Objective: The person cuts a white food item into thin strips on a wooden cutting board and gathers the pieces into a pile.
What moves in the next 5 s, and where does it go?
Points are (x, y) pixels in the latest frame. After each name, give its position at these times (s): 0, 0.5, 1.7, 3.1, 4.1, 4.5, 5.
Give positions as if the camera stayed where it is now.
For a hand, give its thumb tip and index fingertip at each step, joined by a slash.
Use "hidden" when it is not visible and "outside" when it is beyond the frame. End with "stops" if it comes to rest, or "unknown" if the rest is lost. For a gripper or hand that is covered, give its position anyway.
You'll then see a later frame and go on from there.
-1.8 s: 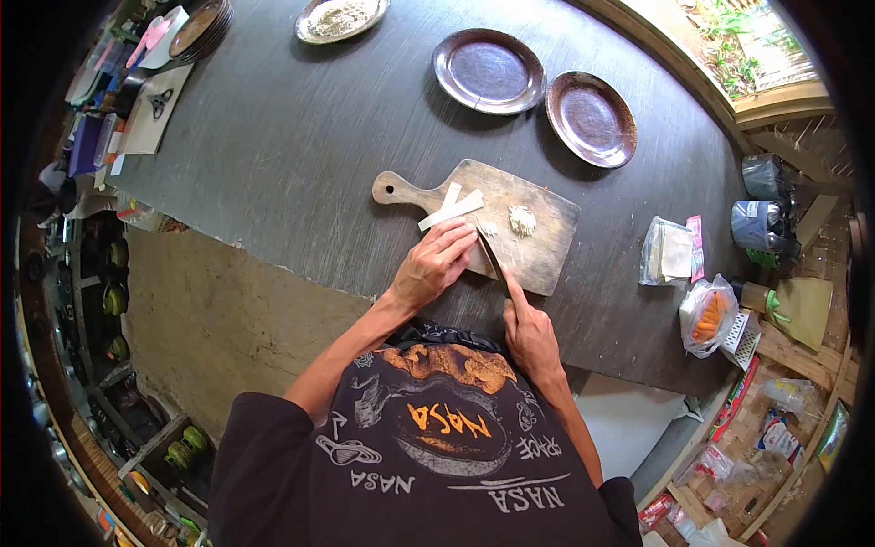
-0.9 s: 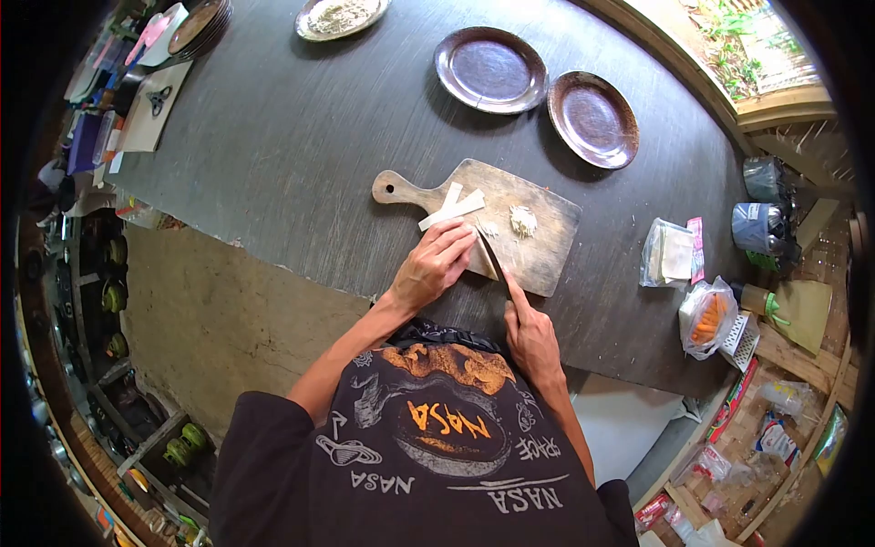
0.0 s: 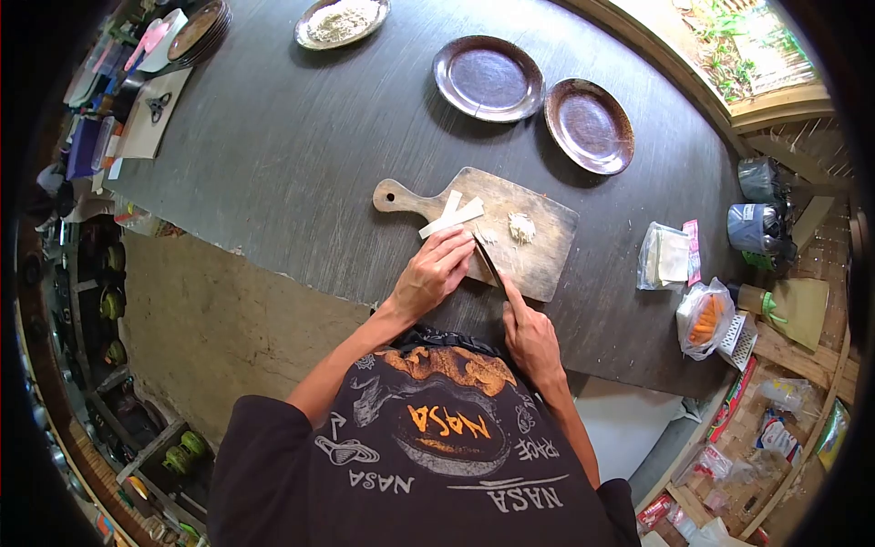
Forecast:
kitchen knife: (491, 264) (500, 273) (514, 260) (503, 261) (495, 255) (499, 262) (498, 263)
white food strip: (457, 217) (457, 217) (487, 220) (462, 245) (473, 233) stops
right hand: (507, 304)/(505, 268) (512, 316)/(511, 275) (530, 297)/(529, 263) (517, 294)/(518, 261) (512, 300)/(511, 261) (516, 310)/(517, 269) (514, 309)/(515, 269)

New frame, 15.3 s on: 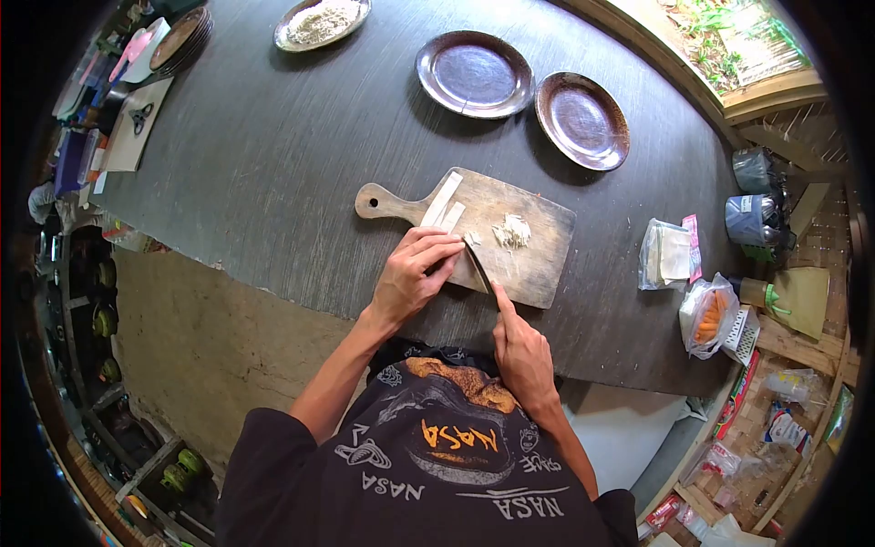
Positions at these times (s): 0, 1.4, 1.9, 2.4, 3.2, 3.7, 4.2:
kitchen knife: (481, 271) (493, 267) (502, 262) (488, 264) (494, 268) stops
white food strip: (451, 217) (454, 216) (472, 230) stops
left hand: (453, 254)/(459, 240) (446, 230)/(447, 212) (464, 240)/(470, 224) (456, 259)/(470, 235) stops
right hand: (499, 322)/(499, 278) (508, 311)/(510, 273) (513, 306)/(516, 269) (502, 310)/(506, 268) (508, 320)/(511, 275) (504, 317)/(505, 275) (505, 325)/(510, 280)

